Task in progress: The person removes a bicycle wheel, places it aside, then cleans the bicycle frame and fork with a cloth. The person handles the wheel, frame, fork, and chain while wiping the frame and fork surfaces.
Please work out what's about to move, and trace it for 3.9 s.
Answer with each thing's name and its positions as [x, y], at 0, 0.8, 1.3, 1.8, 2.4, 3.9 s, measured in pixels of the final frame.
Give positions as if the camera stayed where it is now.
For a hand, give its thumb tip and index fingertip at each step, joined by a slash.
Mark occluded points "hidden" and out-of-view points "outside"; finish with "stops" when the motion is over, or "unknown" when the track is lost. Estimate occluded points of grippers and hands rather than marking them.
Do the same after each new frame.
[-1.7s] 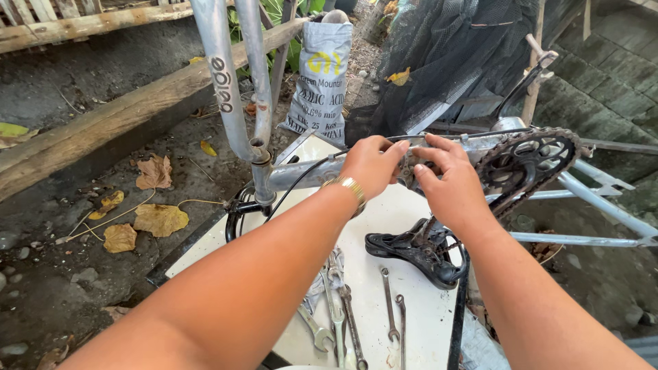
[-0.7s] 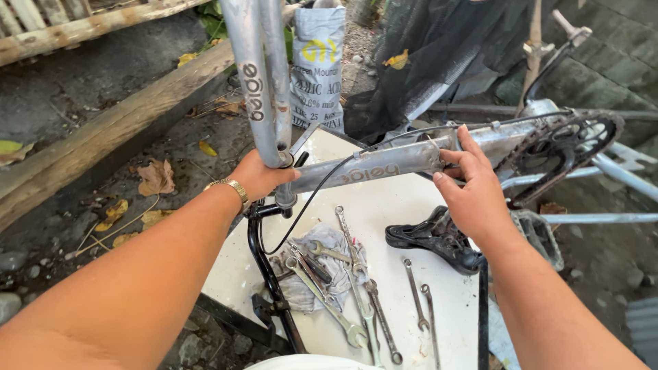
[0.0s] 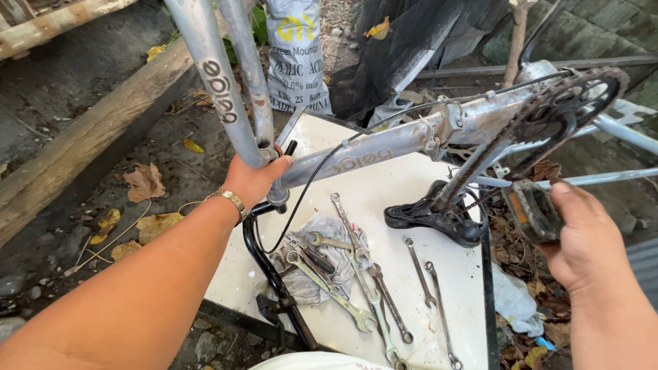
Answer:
silver bicycle frame with fork: [432, 132] [429, 134] [433, 131] [437, 126] [415, 128] [412, 127]
large silver combination wrench: [331, 292] [331, 292] [331, 292] [331, 292] [331, 292] [338, 248]
left hand: [289, 162]/[280, 155] [291, 164]/[280, 159] [294, 177]/[286, 169] [299, 162]/[281, 160] [274, 176]/[263, 160] [286, 250]/[287, 252]
right hand: [559, 191]/[555, 186] [515, 196]/[525, 182] [518, 193]/[533, 178] [530, 184]/[543, 166] [353, 213]/[364, 168] [347, 274]/[344, 246]

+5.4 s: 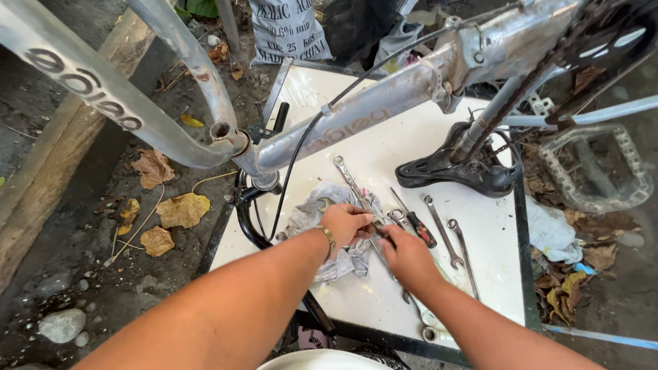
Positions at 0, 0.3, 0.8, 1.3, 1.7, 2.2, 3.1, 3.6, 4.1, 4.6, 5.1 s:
silver bicycle frame with fork: [442, 74] [442, 74] [442, 74] [442, 74] [442, 74] [442, 74] [442, 74] [439, 54] [432, 67] [441, 78] [434, 71]
stained white cloth: [327, 231] [327, 231] [342, 240] [340, 228] [358, 219] [351, 268] [364, 214] [288, 191] [194, 126] [157, 82] [126, 45]
black and red screwdriver: [418, 226] [423, 219] [404, 232] stops
left hand: [370, 217]/[369, 218] [331, 225]/[310, 208] [339, 221]/[334, 216] [330, 193]/[332, 184] [339, 207]/[345, 198] [295, 255]/[294, 245] [351, 237]/[347, 207] [157, 117]/[183, 129] [107, 15]/[129, 9] [193, 66]/[199, 34] [211, 75]/[212, 48]
right hand: [383, 242]/[383, 231] [428, 237]/[433, 226] [371, 245]/[370, 213] [382, 250]/[372, 217] [364, 238]/[357, 221] [371, 232]/[352, 238] [401, 164]/[391, 178] [384, 50]/[326, 69] [138, 12]/outside outside outside

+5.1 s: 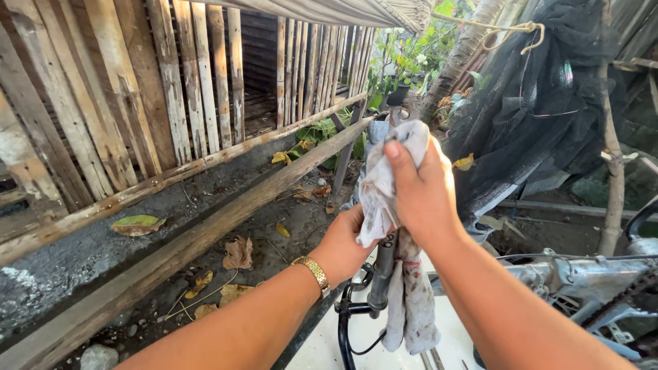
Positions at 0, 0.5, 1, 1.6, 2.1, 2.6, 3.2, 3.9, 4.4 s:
silver bicycle frame with fork: [540, 275] [548, 275] [548, 295] [540, 278] [542, 277] [546, 276] [544, 272] [477, 286] [562, 273]
stained white cloth: [396, 221] [385, 248] [382, 288] [403, 265] [377, 310] [401, 318] [387, 311] [408, 258] [407, 266]
left hand: [389, 229]/[390, 215] [360, 237]/[370, 236] [412, 212]/[413, 201] [386, 249]/[391, 234] [361, 244]/[373, 227] [394, 265]/[389, 258] [392, 232]/[385, 218] [403, 199]/[393, 188] [402, 197]/[393, 193]
right hand: [390, 144]/[394, 148] [404, 220]/[406, 198] [374, 291]/[390, 268] [427, 223]/[419, 213] [370, 273]/[384, 251] [424, 287]/[451, 261] [413, 259]/[419, 239] [384, 118]/[395, 87] [391, 139]/[402, 123]

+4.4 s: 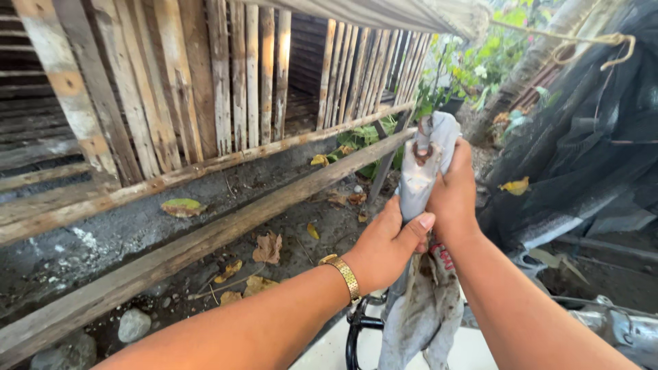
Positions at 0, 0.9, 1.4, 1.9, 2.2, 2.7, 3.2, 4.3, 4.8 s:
silver bicycle frame with fork: [601, 324] [586, 321] [515, 316] [589, 322] [588, 319] [580, 324] [582, 321] [577, 312] [577, 318]
stained white cloth: [427, 288] [416, 305] [431, 266] [414, 315] [409, 325] [406, 323] [400, 330] [401, 325] [392, 336]
left hand: [430, 218]/[422, 212] [431, 212]/[424, 206] [431, 212]/[420, 206] [431, 219]/[418, 212] [433, 217]/[412, 195] [430, 218]/[418, 207] [427, 214]/[405, 193] [428, 214]/[416, 203] [425, 211]/[414, 202]
right hand: [426, 157]/[439, 141] [416, 198]/[413, 175] [487, 130]/[468, 120] [440, 189]/[420, 200] [421, 228]/[405, 236] [426, 214]/[429, 206] [412, 257]/[407, 250] [425, 268]/[427, 262] [416, 280]/[418, 277]

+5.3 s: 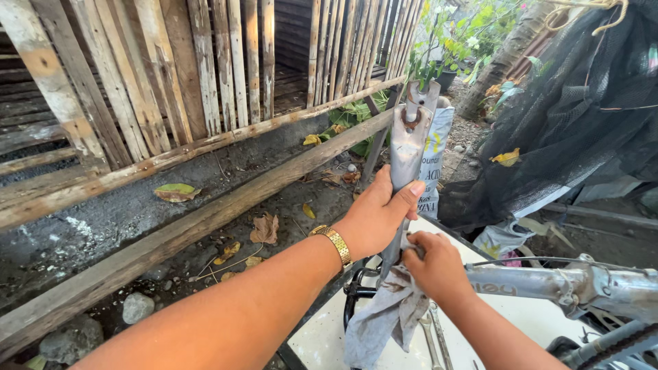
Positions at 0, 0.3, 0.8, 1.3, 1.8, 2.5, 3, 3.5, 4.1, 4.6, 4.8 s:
silver bicycle frame with fork: [571, 288] [571, 275] [480, 271] [463, 268] [535, 268] [471, 275] [520, 270] [524, 268] [524, 260] [517, 264] [523, 267]
stained white cloth: [389, 313] [408, 275] [415, 240] [411, 262] [407, 287] [418, 233] [393, 292] [391, 290] [397, 280] stops
left hand: [420, 186]/[409, 184] [420, 183]/[408, 178] [416, 180]/[401, 175] [418, 173]/[404, 172] [424, 178]/[386, 160] [416, 182]/[398, 174] [413, 182]/[395, 177] [414, 177]/[396, 173] [419, 177]/[404, 174] [424, 176]/[405, 175] [426, 178]/[406, 174]
right hand: [411, 253]/[412, 242] [439, 182]/[426, 183] [407, 82]/[393, 98] [395, 155]/[385, 170] [402, 193]/[398, 202] [456, 126]/[443, 127] [401, 186]/[409, 169] [420, 190]/[415, 202] [403, 164]/[418, 141] [401, 189]/[419, 164] [403, 193]/[425, 176]

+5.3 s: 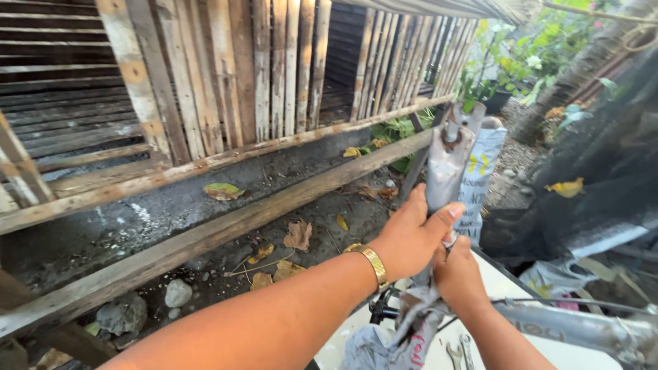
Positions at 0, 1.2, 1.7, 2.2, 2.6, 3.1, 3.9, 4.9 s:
silver bicycle frame with fork: [617, 337] [621, 326] [618, 315] [609, 321] [601, 326] [598, 326] [612, 329] [609, 335]
stained white cloth: [403, 334] [407, 328] [393, 335] [397, 334] [394, 339] [379, 342] [384, 353] [399, 347]
left hand: [460, 208]/[432, 189] [452, 206]/[442, 201] [451, 208]/[441, 202] [452, 210]/[440, 200] [448, 212]/[434, 195] [448, 216]/[441, 203] [448, 221]/[440, 216] [457, 220]/[445, 212]
right hand: [439, 245]/[454, 244] [463, 254]/[459, 240] [444, 283]/[431, 257] [451, 264]/[450, 245] [442, 286]/[441, 281] [433, 300]/[438, 272] [431, 319]/[435, 287] [438, 285]/[429, 276]

